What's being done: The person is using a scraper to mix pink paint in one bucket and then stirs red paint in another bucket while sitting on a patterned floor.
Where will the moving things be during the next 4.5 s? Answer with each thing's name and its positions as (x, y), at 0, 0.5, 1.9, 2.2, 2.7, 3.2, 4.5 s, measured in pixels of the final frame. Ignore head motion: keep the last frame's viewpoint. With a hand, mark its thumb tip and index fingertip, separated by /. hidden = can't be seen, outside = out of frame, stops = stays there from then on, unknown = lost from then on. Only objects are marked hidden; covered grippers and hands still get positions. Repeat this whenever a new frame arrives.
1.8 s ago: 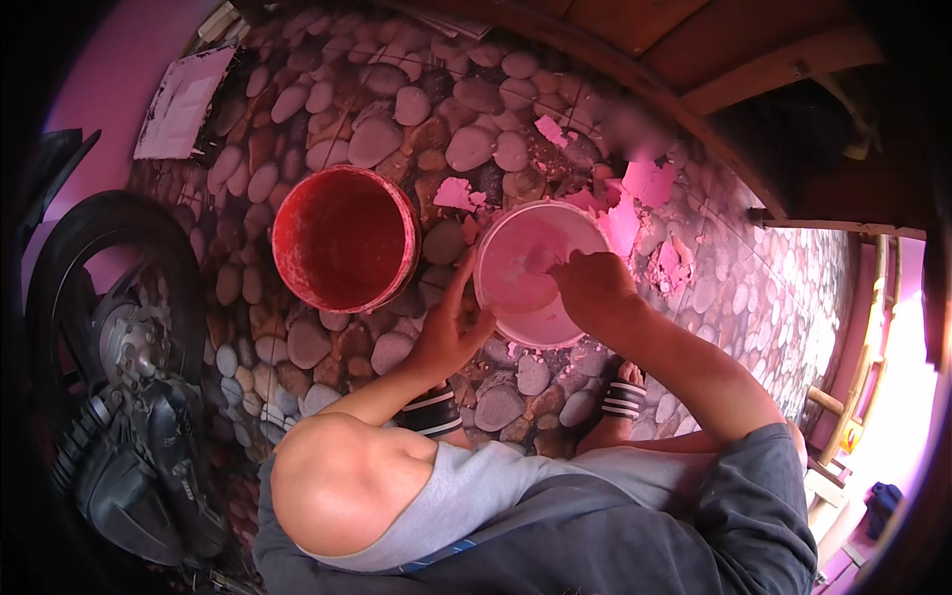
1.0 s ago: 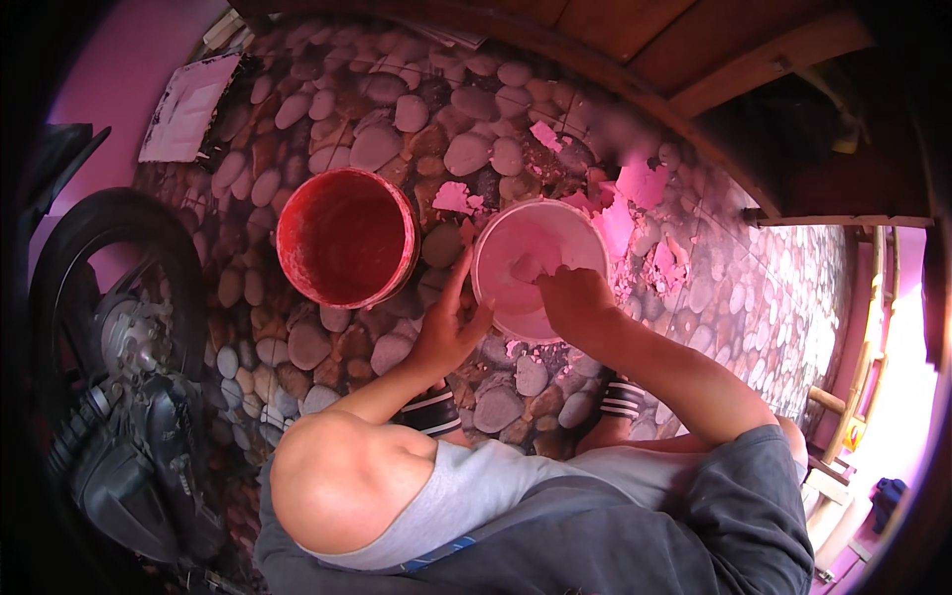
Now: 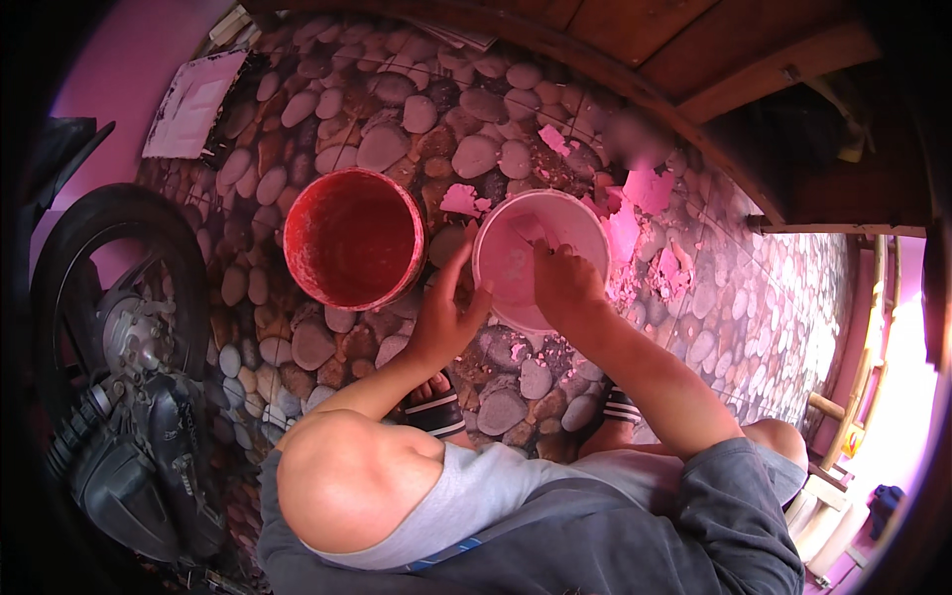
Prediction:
metal scraper with dark handle: (534, 242) (526, 244) (516, 255) (527, 268) (515, 258) (527, 252) (532, 251)
right hand: (548, 270)/(548, 253) (544, 263)/(537, 242) (512, 289)/(510, 261) (535, 291)/(523, 270) (512, 289)/(507, 262) (531, 283)/(534, 266) (532, 266)/(519, 248)

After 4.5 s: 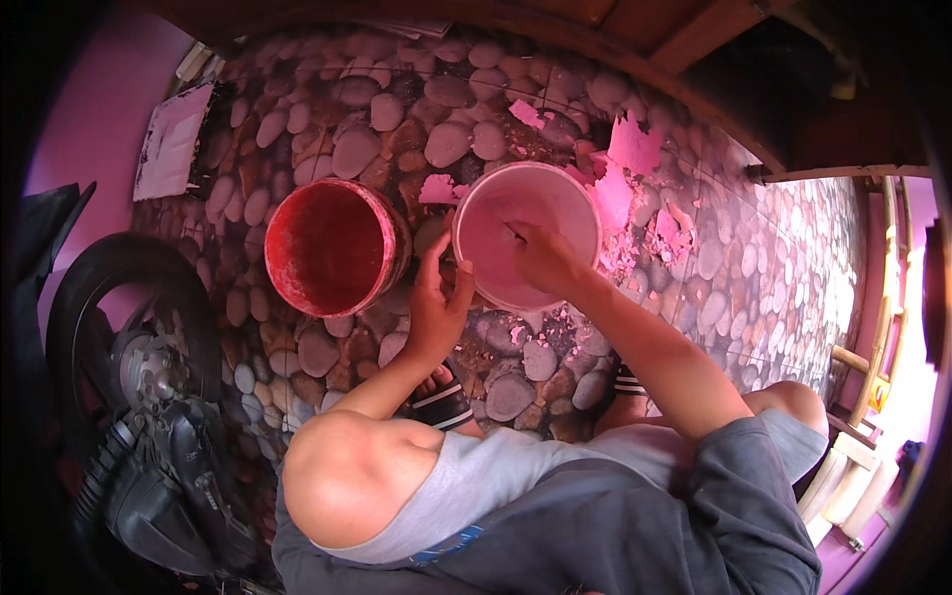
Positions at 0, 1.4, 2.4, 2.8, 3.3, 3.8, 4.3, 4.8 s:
white plastic bucket with pink paint residue: (525, 237) (522, 232) (528, 234) (528, 234) (521, 223) (523, 222) (522, 215) (494, 205)
metal scraper with dark handle: (515, 232) (504, 236) (504, 238) (502, 235) (505, 220) (507, 227) (588, 115) (572, 81)
left hand: (472, 264)/(453, 226) (475, 281)/(456, 241) (472, 280)/(454, 244) (476, 278)/(450, 232) (479, 276)/(448, 230) (483, 280)/(459, 235) (468, 255)/(450, 215) (452, 277)/(438, 242)
right hand: (515, 247)/(502, 231) (516, 260)/(502, 240) (496, 255)/(502, 238) (504, 252)/(503, 251) (504, 255)/(510, 241) (522, 248)/(524, 237) (614, 157)/(632, 172) (560, 137)/(572, 143)

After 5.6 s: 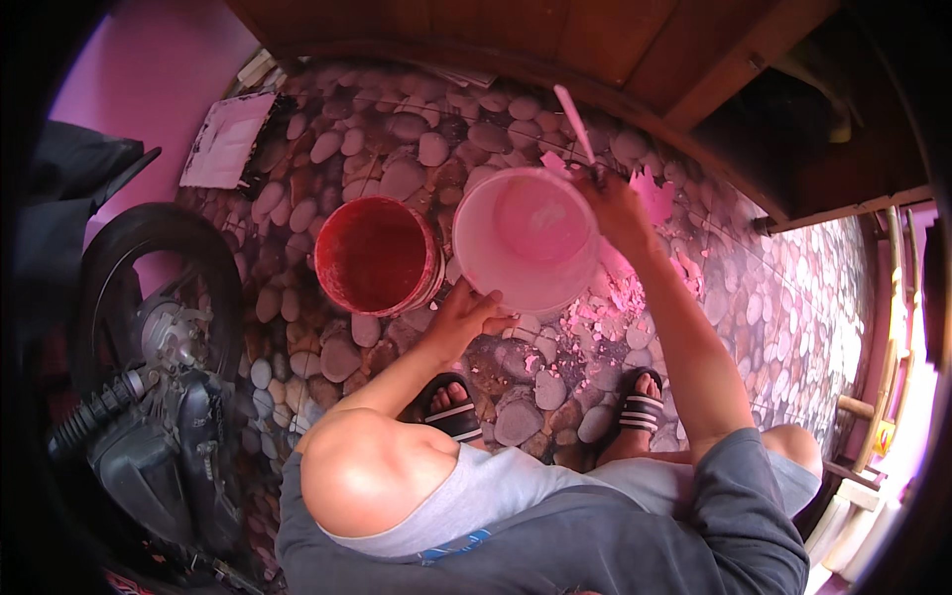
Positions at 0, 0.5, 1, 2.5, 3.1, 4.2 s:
white plastic bucket with pink paint residue: (525, 239) (346, 163) (348, 180) (537, 250) (513, 274) (521, 267)
metal scraper with dark handle: (580, 134) (486, 78) (495, 68) (637, 183) (562, 249) (587, 197)
left hand: (496, 291)/(496, 267) (281, 260)/(269, 213) (330, 263)/(264, 189) (528, 320)/(470, 248) (515, 337)/(463, 255) (513, 301)/(472, 232)
right hand: (581, 172)/(591, 180) (434, 167)/(441, 137) (437, 140)/(457, 142) (605, 178)/(599, 194) (511, 257)/(533, 276) (537, 185)/(548, 204)

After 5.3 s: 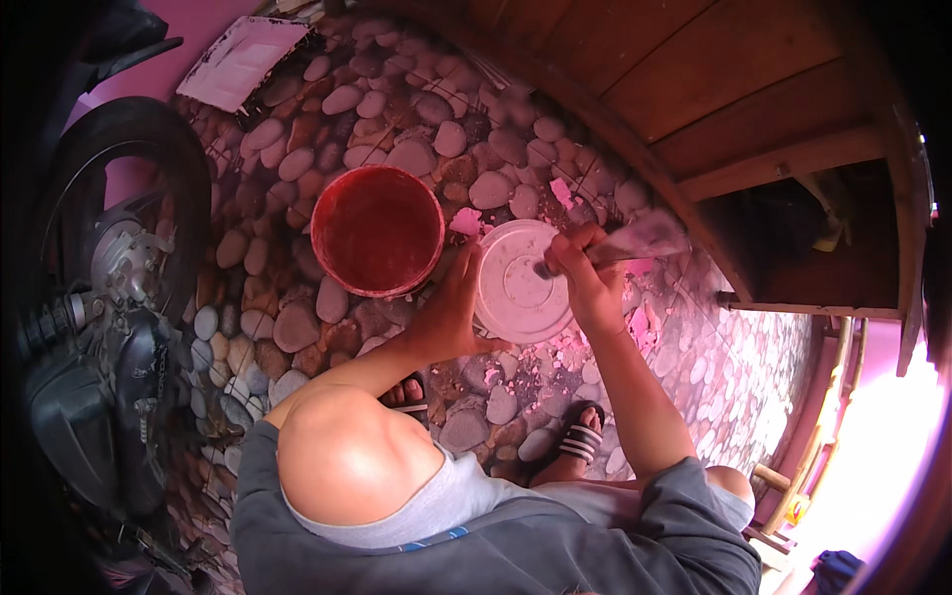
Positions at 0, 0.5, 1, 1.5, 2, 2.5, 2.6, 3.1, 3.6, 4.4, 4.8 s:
white plastic bucket with pink paint residue: (525, 281) (531, 253) (536, 242) (537, 235) (544, 249) (540, 241) (544, 246) (540, 242) (544, 240) (547, 237) (551, 237)
metal scraper with dark handle: (613, 248) (636, 216) (621, 233) (590, 219) (589, 211) (647, 187) (584, 206) (662, 246) (813, 279) (639, 187) (636, 161)
left hand: (507, 346)/(480, 246) (526, 316)/(485, 220) (529, 310)/(493, 217) (529, 305)/(484, 212) (527, 299)/(494, 211) (523, 298)/(491, 212) (526, 298)/(493, 214) (518, 297)/(487, 215) (515, 293)/(512, 220) (521, 296)/(508, 218) (528, 301)/(513, 215)
right hand: (566, 236)/(570, 258) (590, 202)/(604, 223) (584, 215)/(582, 236) (557, 213)/(559, 237) (546, 195)/(544, 216) (580, 166)/(575, 195) (539, 195)/(538, 209) (600, 219)/(592, 249) (778, 217)/(747, 254) (599, 163)/(596, 183) (612, 146)/(599, 165)

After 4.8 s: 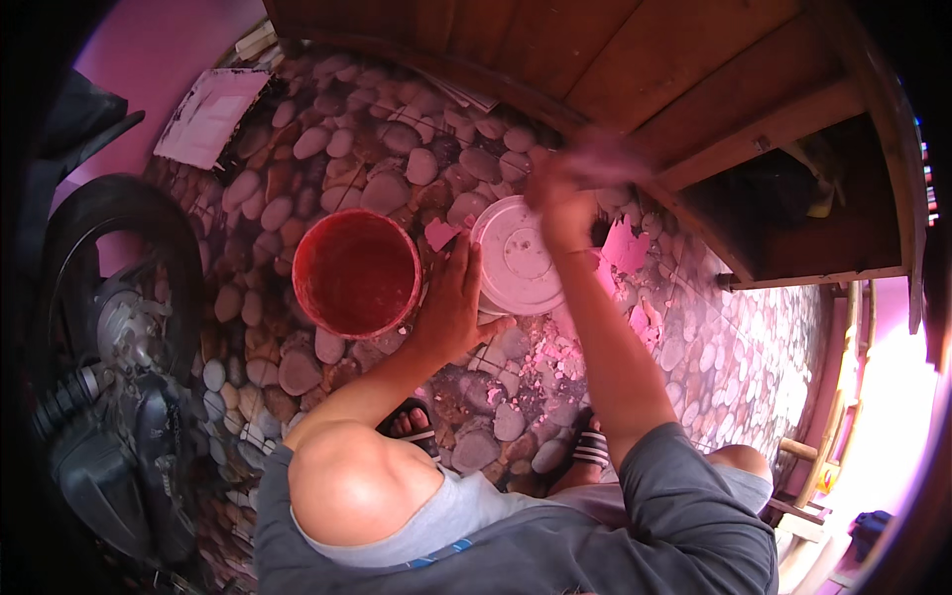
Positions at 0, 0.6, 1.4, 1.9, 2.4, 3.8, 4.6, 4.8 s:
white plastic bucket with pink paint residue: (519, 257) (511, 262) (549, 177) (523, 239) (536, 273) (504, 285) stops
metal scraper with dark handle: (585, 168) (526, 196) (740, 130) (668, 186) (626, 177) (504, 281) (492, 272) (499, 288)
left hand: (507, 323)/(476, 243) (504, 324)/(453, 250) (546, 285)/(446, 139) (514, 323)/(440, 223) (477, 241)/(471, 225) (467, 310)/(438, 264) stops
right hand: (557, 157)/(548, 180) (502, 205)/(496, 214) (711, 115)/(657, 120) (650, 180)/(603, 185) (607, 162)/(590, 178) (514, 301)/(516, 290) (507, 298)/(504, 292) (516, 307)/(515, 306)

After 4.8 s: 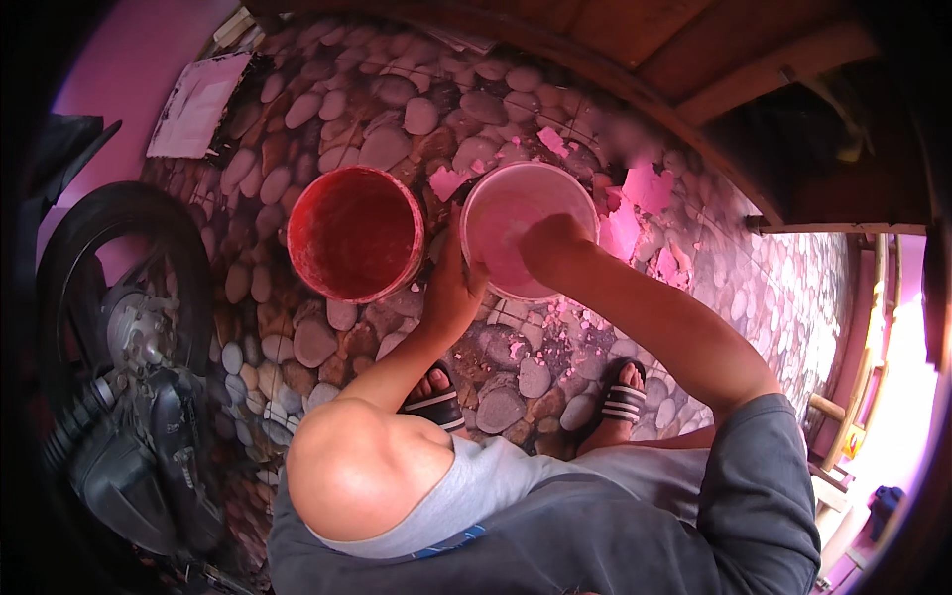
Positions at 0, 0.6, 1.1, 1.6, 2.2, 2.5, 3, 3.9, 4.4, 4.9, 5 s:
white plastic bucket with pink paint residue: (528, 231) (524, 234) (532, 227) (526, 247) (522, 256) (526, 256) (533, 251) (539, 244) stops
metal scraper with dark handle: (519, 232) (512, 226) (513, 213) (519, 232) (515, 274) (497, 271) (537, 226) (532, 249) (544, 216) (530, 227) (526, 221)
left hand: (489, 257)/(455, 208) (482, 257)/(455, 209) (484, 253)/(464, 208) (469, 256)/(459, 215) (460, 270)/(454, 233) (464, 269)/(459, 231) (480, 265)/(470, 225) (488, 257)/(481, 220) stops
right hand: (539, 253)/(538, 251) (537, 241)/(529, 219) (530, 216)/(524, 204) (543, 256)/(532, 242) (532, 283)/(521, 272) (519, 285)/(506, 270) (562, 249)/(553, 241) (554, 267)/(546, 254) (569, 229)/(568, 233) (550, 251)/(550, 251) (550, 250)/(550, 246)

